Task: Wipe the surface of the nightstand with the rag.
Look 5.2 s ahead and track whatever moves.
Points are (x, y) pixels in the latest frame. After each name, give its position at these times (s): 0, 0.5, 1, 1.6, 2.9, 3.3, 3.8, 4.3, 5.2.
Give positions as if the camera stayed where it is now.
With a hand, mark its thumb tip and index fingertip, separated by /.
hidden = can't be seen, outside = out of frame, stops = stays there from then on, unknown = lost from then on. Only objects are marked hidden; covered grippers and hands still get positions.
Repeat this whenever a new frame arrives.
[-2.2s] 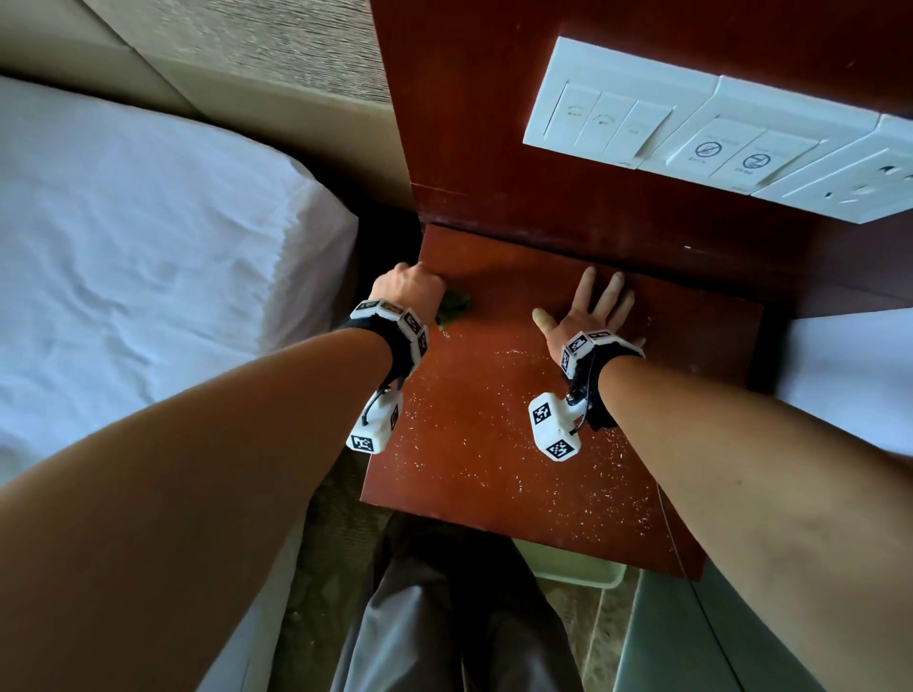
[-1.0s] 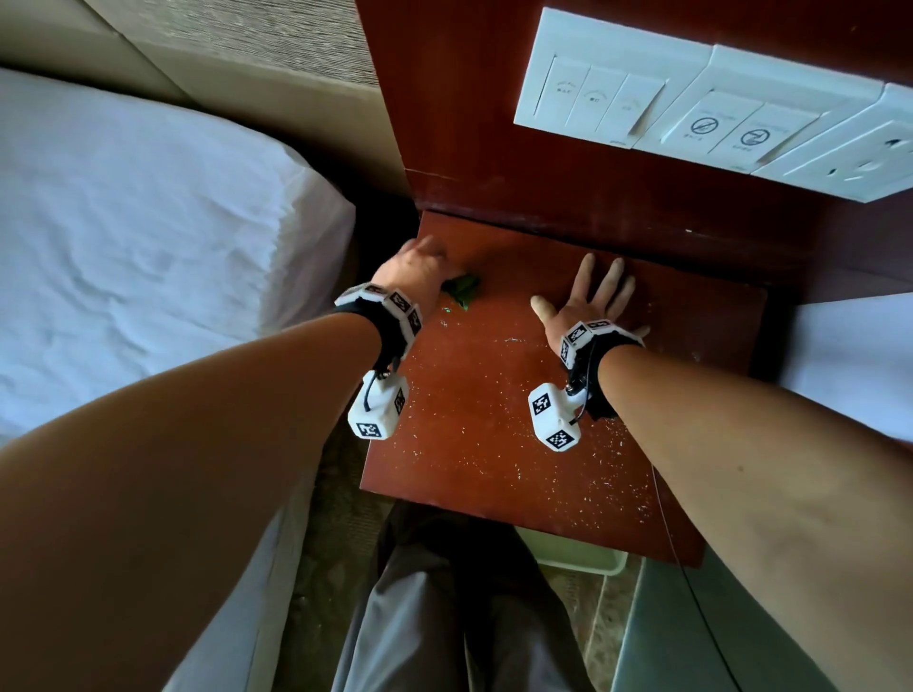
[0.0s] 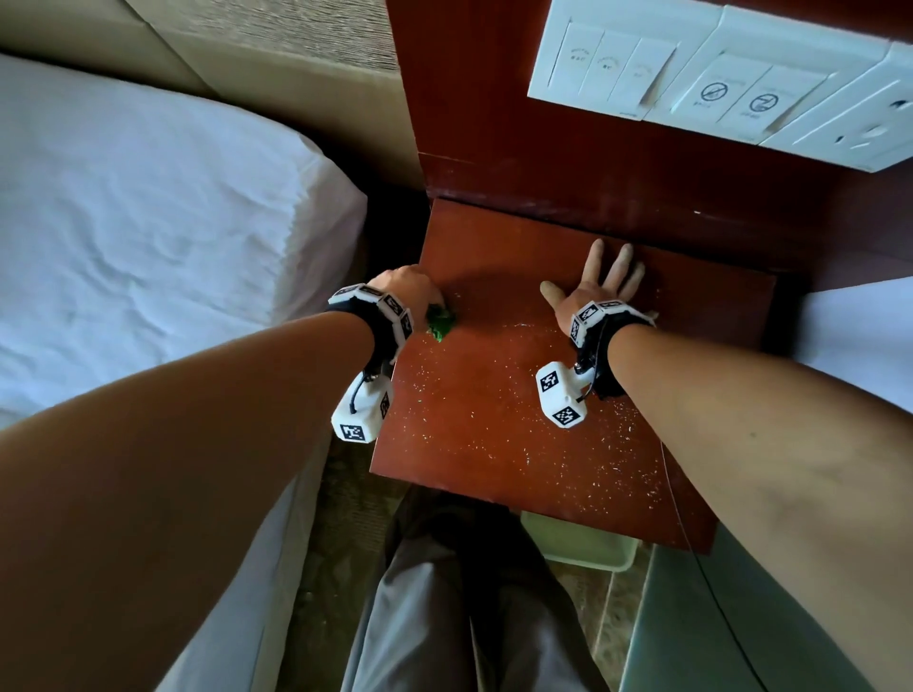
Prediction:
green rag: (438, 320) (497, 281) (543, 241) (502, 246) (471, 322) (489, 272) (453, 270) (455, 351) (411, 295)
left hand: (420, 311)/(445, 304) (491, 293)/(486, 271) (454, 353)/(445, 249) (448, 371)/(438, 259) (446, 373)/(426, 256) (447, 389)/(414, 280) (425, 393)/(409, 294) (425, 403)/(397, 309) (402, 427)/(398, 338)
right hand: (542, 286)/(599, 246) (495, 317)/(488, 280) (566, 257)/(558, 247) (533, 246)/(504, 224) (487, 320)/(465, 318) (508, 289)/(516, 290) (479, 280)/(469, 266) (470, 344)/(454, 346) (438, 293)/(413, 282)

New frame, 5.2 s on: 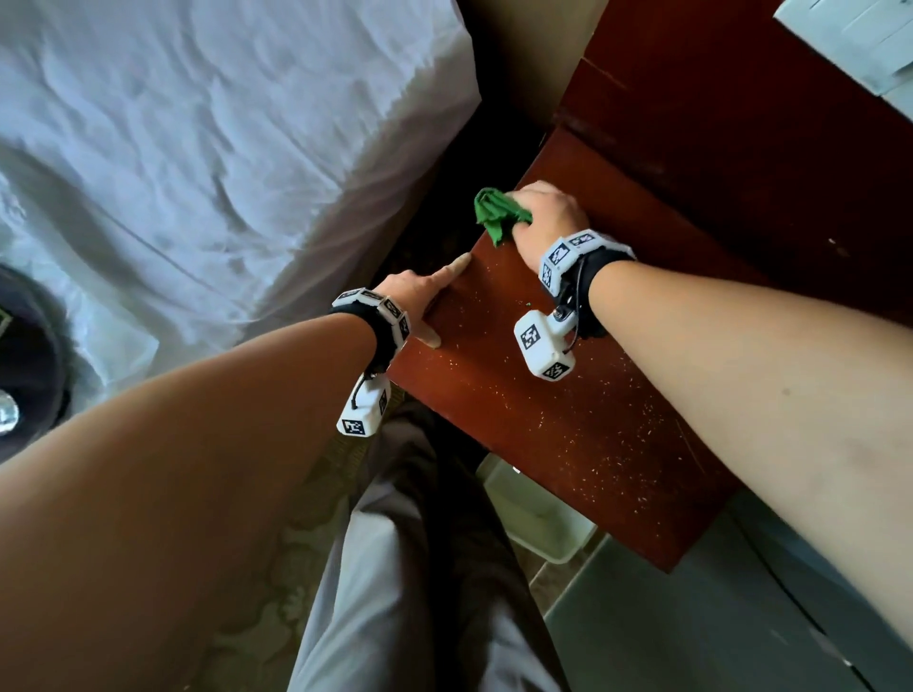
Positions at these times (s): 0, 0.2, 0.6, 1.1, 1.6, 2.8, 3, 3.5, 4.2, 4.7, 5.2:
green rag: (498, 214) (486, 264) (496, 298) (575, 234) (523, 325) (829, 382) (828, 360) (745, 405) (830, 354) (709, 398) (785, 315)
left hand: (433, 343)/(464, 253) (434, 345)/(462, 256) (433, 345)/(465, 252) (443, 353)/(485, 243) (436, 352)/(489, 241) (620, 395)/(681, 284) stops
right hand: (528, 222)/(505, 201) (511, 263)/(481, 245) (518, 294)/(499, 294) (591, 255)/(588, 247) (548, 327)/(522, 321) (838, 405)/(845, 391) (842, 384)/(850, 363) (765, 417)/(758, 389) (827, 376)/(825, 374) (723, 398)/(708, 398) (785, 338)/(782, 332)

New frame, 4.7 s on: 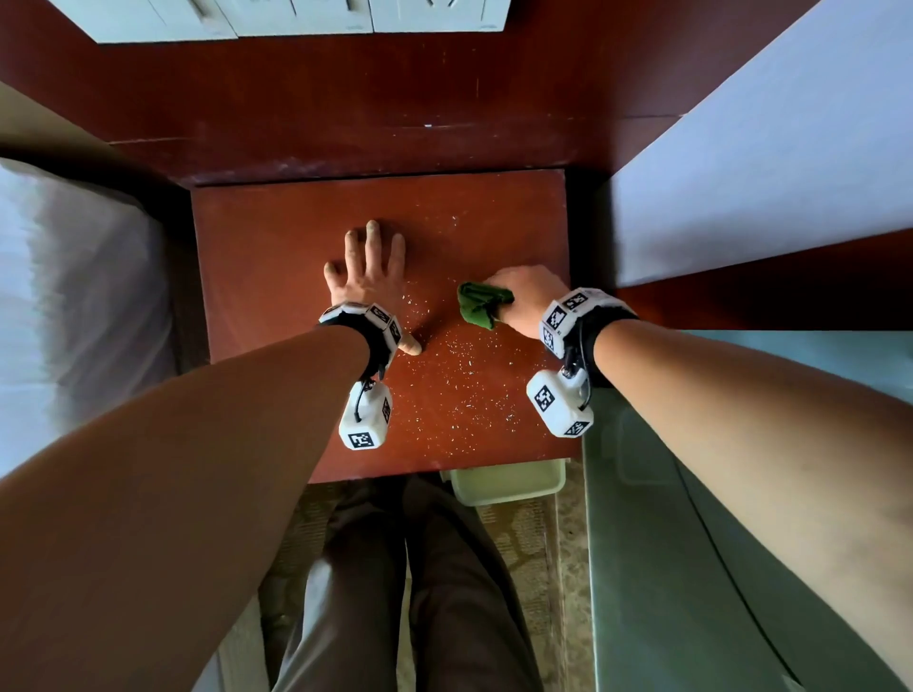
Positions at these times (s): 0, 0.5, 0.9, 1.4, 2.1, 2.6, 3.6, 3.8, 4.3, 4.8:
green rag: (482, 304) (485, 194) (446, 294) (501, 205) (442, 306) (468, 226) (435, 212) (387, 239) (372, 331) (386, 230)
left hand: (421, 358)/(393, 234) (420, 357)/(392, 234) (420, 356)/(391, 234) (421, 355)/(391, 233) (415, 353)/(388, 234) (352, 369)/(327, 247) (350, 369)/(324, 247) (348, 370)/(324, 248) (343, 367)/(323, 249) (288, 397)/(259, 276)
right hand: (489, 296)/(485, 303) (497, 212)/(499, 207) (444, 300)/(460, 302) (521, 220)/(517, 215) (441, 308)/(447, 314) (474, 235)/(487, 206) (450, 228)/(450, 221) (412, 249)/(408, 251) (376, 325)/(365, 327) (403, 242)/(407, 227)

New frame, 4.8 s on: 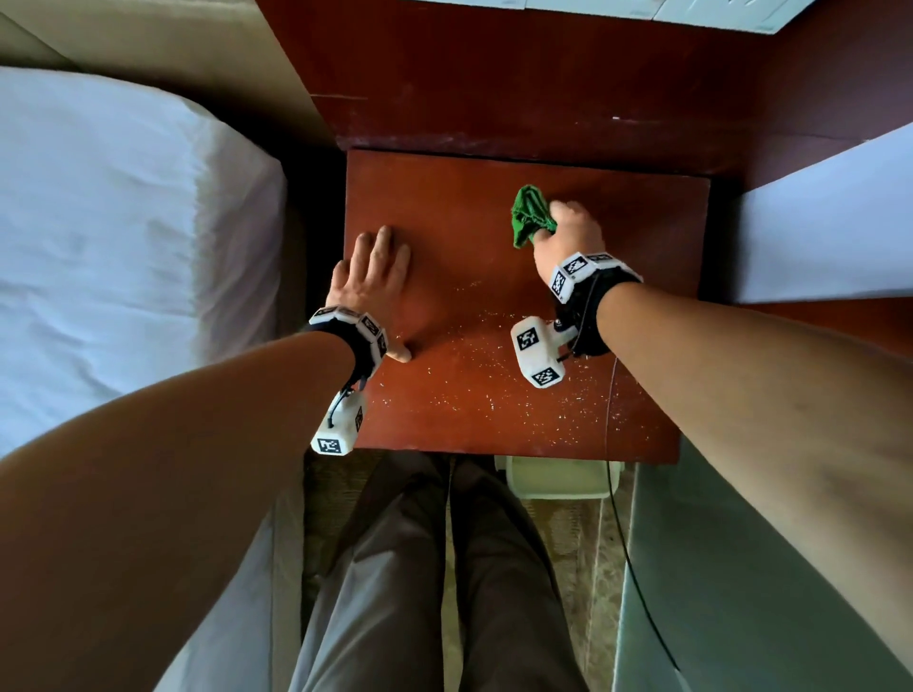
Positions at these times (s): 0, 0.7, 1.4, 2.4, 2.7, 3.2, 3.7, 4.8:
green rag: (531, 215) (486, 293) (461, 356) (699, 278) (690, 267) (663, 363) (703, 279) (682, 261)
left hand: (410, 365)/(402, 244) (409, 365)/(400, 242) (407, 363)/(399, 242) (542, 379)/(539, 256) stops
right hand: (550, 230)/(550, 215) (503, 296)/(484, 293) (469, 350)/(456, 357) (721, 296)/(710, 278) (711, 282)/(700, 265) (663, 363)/(659, 347) (719, 292)/(702, 284) (700, 277)/(693, 275)

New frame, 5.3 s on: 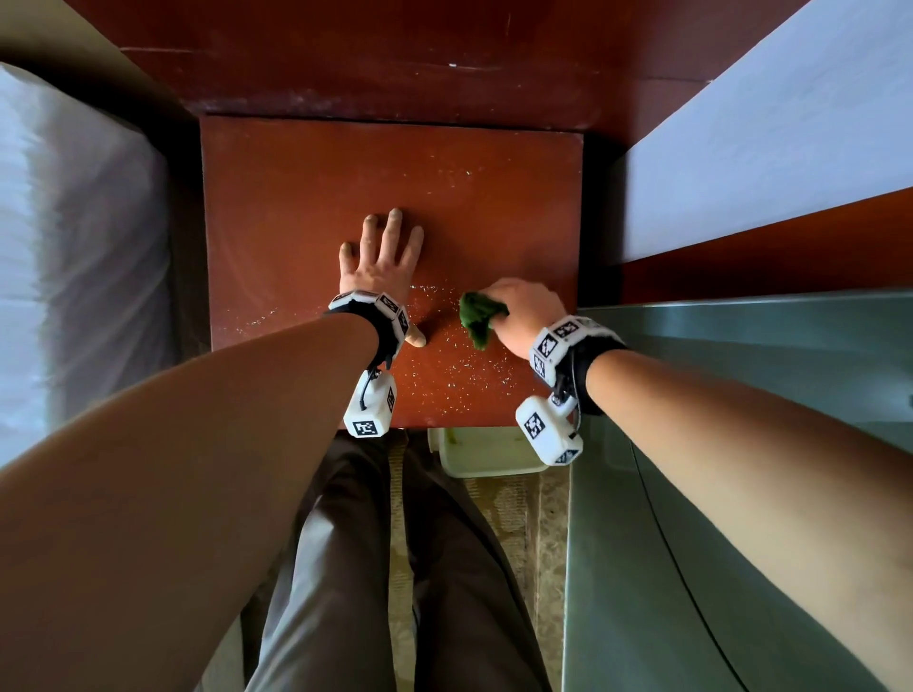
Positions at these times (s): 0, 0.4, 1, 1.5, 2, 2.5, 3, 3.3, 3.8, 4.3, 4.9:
green rag: (479, 317) (510, 250) (454, 316) (489, 259) (451, 252) (422, 334) (410, 242) (384, 335) (404, 297) (380, 260) (346, 386)
left hand: (426, 351)/(413, 225) (426, 349)/(413, 225) (424, 350)/(412, 224) (389, 356)/(361, 234) (363, 360)/(332, 241) (363, 360)/(330, 241) (363, 360)/(328, 241) (361, 360)/(329, 242) (362, 362)/(330, 241) (316, 376)/(275, 257) (307, 383)/(266, 262)
right hand: (493, 312)/(472, 299) (525, 256)/(515, 259) (467, 311)/(449, 302) (508, 268)/(497, 274) (471, 254)/(470, 239) (433, 331)/(414, 334) (434, 248)/(431, 248) (398, 326)/(376, 323) (421, 302)/(413, 309) (405, 271)/(403, 267) (360, 374)/(334, 372)

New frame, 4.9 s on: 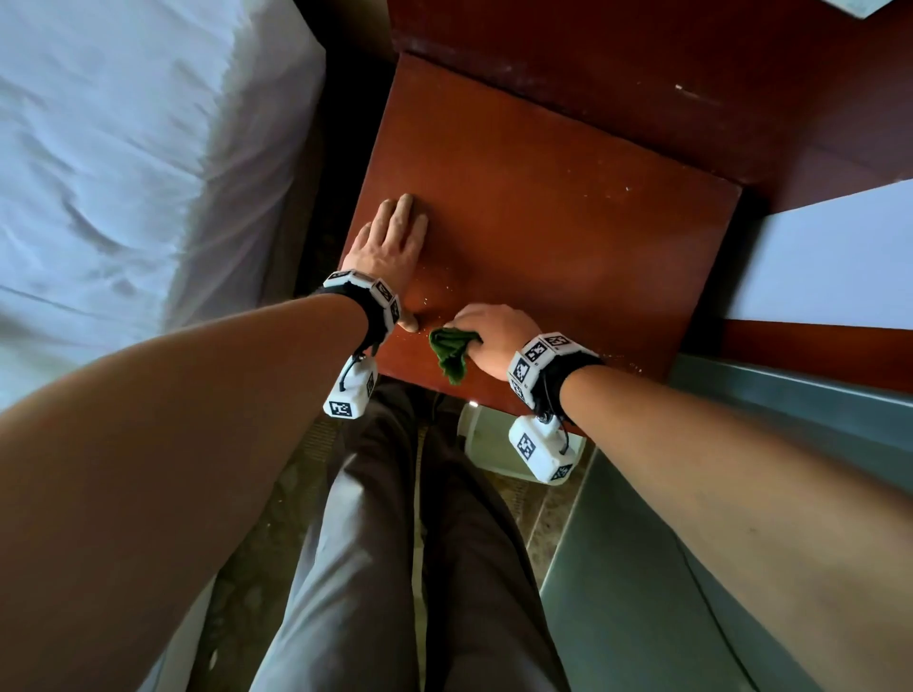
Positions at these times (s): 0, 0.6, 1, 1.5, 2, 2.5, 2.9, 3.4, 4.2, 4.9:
green rag: (452, 351) (480, 222) (436, 333) (490, 195) (409, 299) (427, 207) (374, 267) (390, 302) (366, 326) (346, 311)
left hand: (416, 336)/(417, 210) (415, 332)/(416, 210) (410, 333)/(415, 212) (383, 350)/(357, 223) (381, 351)/(356, 225) (361, 371)/(338, 257) (357, 368)/(337, 255) (356, 367)/(337, 255) (347, 362)/(327, 286) (342, 366)/(329, 298)
right hand: (471, 344)/(443, 334) (505, 235)/(503, 238) (451, 326)/(430, 321) (508, 211)/(508, 194) (432, 295)/(404, 284) (447, 223)/(444, 216) (401, 265)/(376, 251) (406, 286)/(381, 283) (379, 305)/(349, 310) (360, 294)/(331, 294)

